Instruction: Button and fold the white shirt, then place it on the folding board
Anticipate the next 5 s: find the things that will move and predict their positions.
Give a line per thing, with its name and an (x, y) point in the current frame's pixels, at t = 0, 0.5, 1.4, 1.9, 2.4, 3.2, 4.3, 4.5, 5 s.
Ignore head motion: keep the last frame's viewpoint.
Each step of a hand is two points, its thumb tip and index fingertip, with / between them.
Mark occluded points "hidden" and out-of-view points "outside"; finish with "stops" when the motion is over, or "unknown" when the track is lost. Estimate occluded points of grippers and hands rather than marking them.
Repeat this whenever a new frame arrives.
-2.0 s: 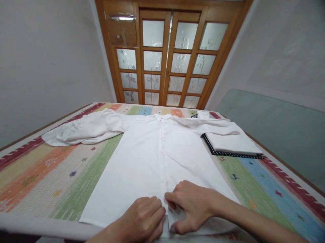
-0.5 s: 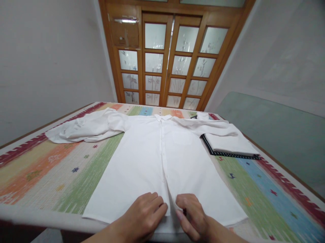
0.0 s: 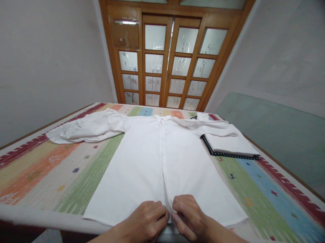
white button-up shirt: (162, 160) (162, 159) (161, 157) (163, 156) (162, 155) (162, 153) (163, 151) stops
left hand: (167, 223)/(165, 226) (157, 203)/(149, 209) (162, 131)/(161, 133) (163, 135)/(163, 130) (164, 136)/(162, 130) (164, 136)/(162, 130) (164, 136)/(162, 130) (164, 134)/(161, 130) (155, 122)/(154, 117)
right hand: (176, 216)/(179, 224) (166, 228)/(170, 231) unknown

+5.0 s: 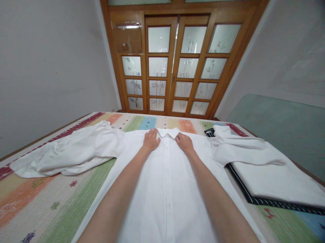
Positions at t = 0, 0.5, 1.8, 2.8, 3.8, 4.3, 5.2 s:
white button-up shirt: (168, 178) (167, 179) (167, 178) (167, 180) (166, 186) stops
left hand: (159, 138)/(157, 130) (159, 138)/(158, 133) (144, 136)/(142, 131) (151, 140)/(146, 134) (162, 154)/(159, 145) (159, 152)/(150, 142) (151, 177)/(152, 162)
right hand: (178, 137)/(176, 138) (177, 137)/(175, 138) (190, 140)/(200, 136) (185, 142)/(190, 138) (192, 144)/(197, 139) (183, 148)/(187, 143) (187, 195)/(184, 173)

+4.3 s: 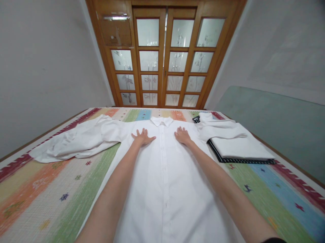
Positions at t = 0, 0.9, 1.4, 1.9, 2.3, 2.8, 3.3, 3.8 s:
left hand: (155, 137)/(147, 130) (150, 154)/(150, 145) (155, 181)/(156, 164) (123, 191)/(124, 171) (165, 210)/(173, 188) (166, 213)/(174, 190) stops
right hand: (175, 133)/(178, 129) (178, 163)/(176, 150) (179, 195)/(172, 174) (207, 200)/(206, 179) (185, 236)/(173, 204) (202, 183)/(196, 167) outside/(184, 196) (189, 199)/(178, 180)

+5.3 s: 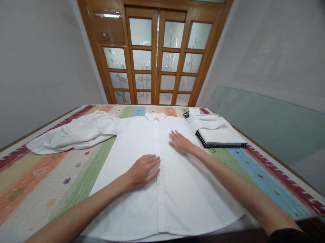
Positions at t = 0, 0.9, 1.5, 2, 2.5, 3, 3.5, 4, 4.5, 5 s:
left hand: (158, 170)/(162, 162) (150, 185)/(151, 157) (146, 175)/(149, 166) (136, 199)/(140, 170) (130, 180)/(130, 161) (151, 135)/(148, 130) (145, 126)/(143, 123) (149, 124)/(147, 121) (148, 124)/(148, 119) (148, 121)/(149, 119)
right hand: (169, 143)/(169, 135) (163, 183)/(160, 157) (172, 166)/(166, 156) (192, 214)/(179, 183) (196, 192)/(189, 171) (157, 136)/(158, 131) (164, 125)/(165, 122) (163, 124)/(163, 121) (164, 123)/(163, 120) (163, 121)/(164, 119)

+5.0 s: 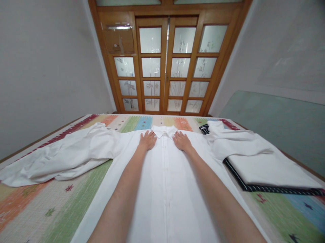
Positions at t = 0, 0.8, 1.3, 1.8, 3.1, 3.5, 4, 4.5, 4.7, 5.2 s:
white button-up shirt: (166, 175) (165, 177) (166, 177) (168, 177) (164, 188) stops
left hand: (156, 137)/(156, 134) (153, 137)/(148, 132) (159, 139)/(158, 134) (148, 137)/(145, 132) (156, 151)/(155, 144) (146, 150)/(142, 144) (145, 153)/(143, 146) (158, 218)/(160, 189) outside/(162, 234) outside/(122, 225)
right hand: (174, 137)/(174, 134) (176, 138)/(180, 133) (173, 138)/(177, 133) (189, 139)/(194, 134) (169, 150)/(170, 143) (182, 148)/(188, 143) (183, 152)/(186, 145) (174, 229)/(167, 192) outside/(166, 240) outside/(198, 209)

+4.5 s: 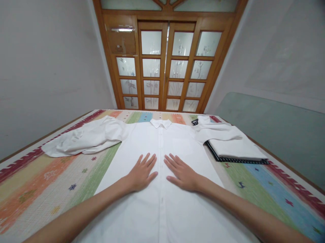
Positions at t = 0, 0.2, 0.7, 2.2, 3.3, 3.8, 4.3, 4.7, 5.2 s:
left hand: (157, 175)/(159, 160) (153, 205)/(160, 178) (131, 199)/(135, 175) (159, 137)/(159, 133) (156, 128)/(157, 126) (158, 127)/(160, 127) (159, 127)/(161, 129) (159, 127)/(161, 127) (159, 126)/(160, 126)
right hand: (168, 180)/(163, 161) (177, 226)/(163, 181) (186, 192)/(183, 169) (160, 132)/(161, 133) (161, 129)/(162, 128) (161, 127)/(161, 128) (163, 126)/(163, 127) (163, 126)/(162, 128) (164, 126)/(161, 126)

